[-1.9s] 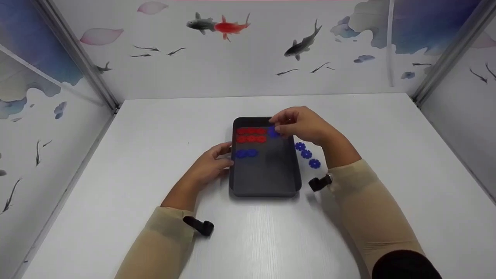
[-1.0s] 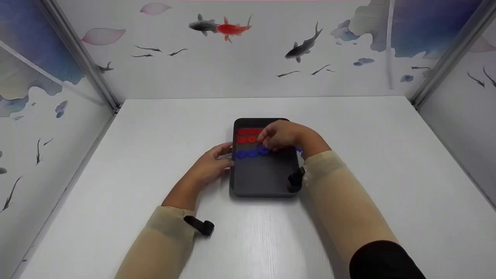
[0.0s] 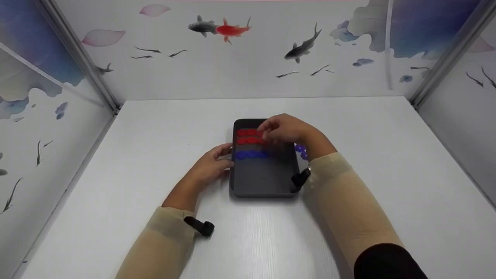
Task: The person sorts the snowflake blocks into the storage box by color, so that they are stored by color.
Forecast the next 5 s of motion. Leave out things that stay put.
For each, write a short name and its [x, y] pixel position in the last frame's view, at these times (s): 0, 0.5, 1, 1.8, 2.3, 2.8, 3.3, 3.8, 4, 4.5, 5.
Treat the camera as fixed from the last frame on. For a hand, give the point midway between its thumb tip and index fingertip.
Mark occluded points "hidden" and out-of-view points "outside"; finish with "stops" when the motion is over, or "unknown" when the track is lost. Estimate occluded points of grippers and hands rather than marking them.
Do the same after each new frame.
blue snowflake block: [300, 148] [300, 148] [300, 148] [299, 148] [300, 146] [301, 145] [295, 133] [272, 142] [270, 149] [272, 152] [273, 154]
right hand: [265, 136] [292, 132] [302, 137] [301, 148] [303, 150] [305, 145] [299, 130] [273, 136] [270, 142] stops

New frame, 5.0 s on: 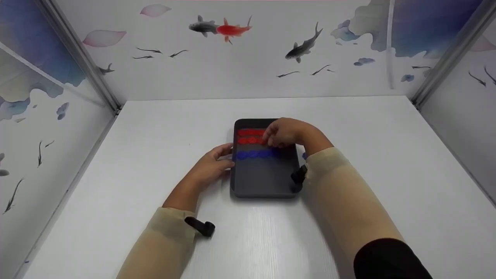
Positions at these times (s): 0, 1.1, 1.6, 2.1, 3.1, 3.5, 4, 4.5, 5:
blue snowflake block: [305, 156] [305, 156] [305, 156] [307, 156] [306, 153] [304, 146] [274, 136] [245, 136] [244, 160]
right hand: [271, 144] [309, 144] [311, 148] [308, 154] [310, 150] [308, 141] [279, 132] [249, 132] [247, 153]

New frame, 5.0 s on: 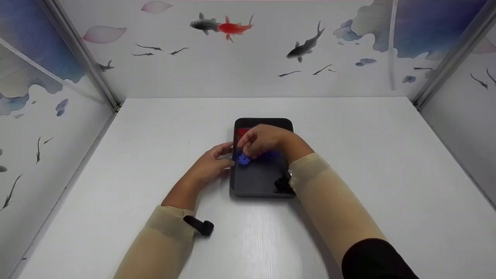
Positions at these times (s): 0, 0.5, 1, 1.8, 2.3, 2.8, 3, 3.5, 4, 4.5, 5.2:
blue snowflake block: [315, 165] [315, 165] [315, 165] [315, 165] [315, 165] [315, 165] [315, 165] [315, 165] [317, 164] [310, 157] [265, 145]
right hand: [247, 152] [246, 156] [246, 148] [299, 137] [319, 147] [318, 159] [318, 161] [318, 164] [321, 165] [312, 156] [266, 140]

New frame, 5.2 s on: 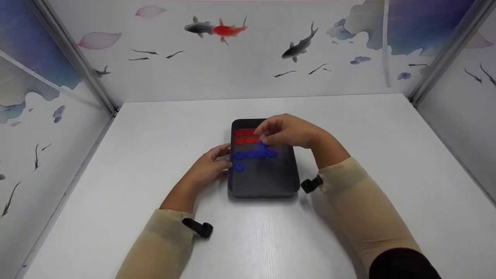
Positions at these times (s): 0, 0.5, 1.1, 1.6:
blue snowflake block: [262, 146] [249, 150] [252, 162] [251, 164]
right hand: [263, 140] [250, 142] [254, 152] [257, 140]

